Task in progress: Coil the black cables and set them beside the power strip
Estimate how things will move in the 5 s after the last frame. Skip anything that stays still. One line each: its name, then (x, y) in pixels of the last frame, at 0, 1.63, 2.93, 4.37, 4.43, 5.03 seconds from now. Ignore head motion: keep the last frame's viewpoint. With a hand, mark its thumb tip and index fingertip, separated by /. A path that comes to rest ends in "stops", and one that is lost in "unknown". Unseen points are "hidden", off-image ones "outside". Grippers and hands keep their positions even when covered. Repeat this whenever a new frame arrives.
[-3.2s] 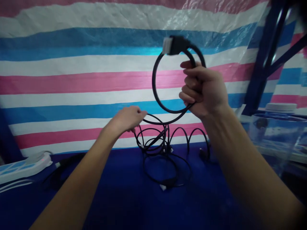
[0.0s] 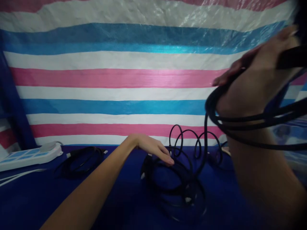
black HDMI cable: (240, 115) (180, 123) (169, 99) (166, 109) (169, 112) (178, 96)
black HDMI cable: (172, 182) (185, 183) stops
left hand: (174, 166)/(174, 169) (155, 125)/(156, 127) (155, 82)/(156, 90) (153, 86)/(157, 97) (156, 92)/(159, 100) (153, 102)/(151, 112)
right hand: (292, 27)/(249, 54) (179, 95)/(171, 98) (179, 90)/(182, 93) (169, 102)/(164, 102) (169, 103)/(163, 100) (190, 87)/(193, 80)

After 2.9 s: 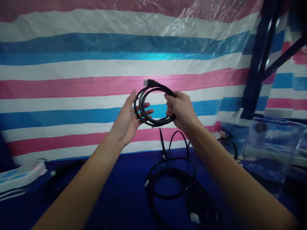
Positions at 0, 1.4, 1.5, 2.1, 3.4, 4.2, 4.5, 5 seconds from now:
black HDMI cable: (156, 105) (153, 116) (156, 119) (164, 101) (155, 109) (152, 115) (151, 121) (151, 124)
left hand: (139, 90)/(142, 97) (138, 94)/(143, 105) (142, 99)/(145, 107) (141, 109)/(140, 118) (183, 122)/(150, 134) (139, 99)/(142, 105) (150, 97)/(150, 106) (154, 105)/(136, 124)
right hand: (165, 96)/(168, 98) (154, 109)/(150, 109) (154, 109)/(150, 107) (174, 93)/(176, 86) (156, 113)/(159, 114) (152, 95)/(154, 105) (151, 112)/(149, 108) (149, 105)/(156, 116)

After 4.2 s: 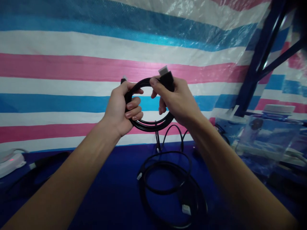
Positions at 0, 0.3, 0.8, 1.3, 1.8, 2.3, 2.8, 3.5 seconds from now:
black HDMI cable: (150, 104) (148, 110) (150, 114) (155, 99) (155, 107) (112, 127) (50, 166) (60, 168)
left hand: (135, 85)/(140, 91) (149, 82)/(148, 92) (154, 90)/(131, 111) (136, 67)/(138, 90) (152, 69)/(145, 95) (104, 118)/(95, 117) (41, 161)/(33, 158) (55, 154)/(54, 142)
right hand: (152, 80)/(154, 92) (149, 101)/(147, 96) (148, 89)/(155, 105) (158, 80)/(159, 86) (168, 111)/(154, 88) (117, 120)/(121, 116) unknown

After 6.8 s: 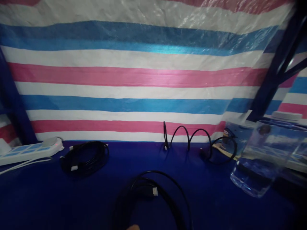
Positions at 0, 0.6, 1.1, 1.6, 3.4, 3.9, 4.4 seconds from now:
black HDMI cable: hidden (148, 140) (160, 113) (160, 116) (143, 116) (122, 109) (153, 116)

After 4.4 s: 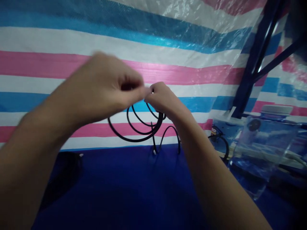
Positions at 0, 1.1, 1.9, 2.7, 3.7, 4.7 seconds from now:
black HDMI cable: (137, 115) (153, 121) (146, 87) (145, 74) (142, 88) (143, 113)
left hand: (135, 84)/(143, 73) (151, 91)/(147, 103) (127, 56)/(135, 77) (113, 51)/(128, 59) (118, 57)/(126, 59) (140, 73)/(134, 91)
right hand: (146, 97)/(150, 95) (143, 85)/(140, 83) (155, 66)/(154, 83) (154, 72)/(153, 67) (149, 81)/(150, 78) (138, 93)/(138, 95)

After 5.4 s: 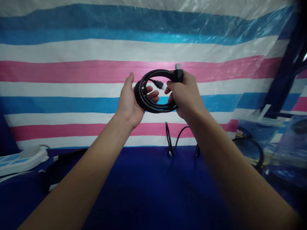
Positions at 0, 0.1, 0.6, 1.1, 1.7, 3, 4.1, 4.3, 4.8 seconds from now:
black HDMI cable: (157, 91) (157, 92) (156, 100) (162, 90) (145, 85) (70, 152) (76, 162) (75, 162) (73, 164)
left hand: (135, 74)/(148, 83) (139, 66)/(149, 83) (142, 76)/(142, 90) (157, 70)/(152, 67) (118, 63)/(130, 83) unknown
right hand: (169, 86)/(167, 80) (167, 86)/(164, 83) (155, 87)/(149, 82) (165, 81)/(170, 83) (151, 83)/(151, 77) (80, 150)/(82, 139) (83, 151)/(87, 143) (82, 152)/(86, 143) (181, 221)/outside

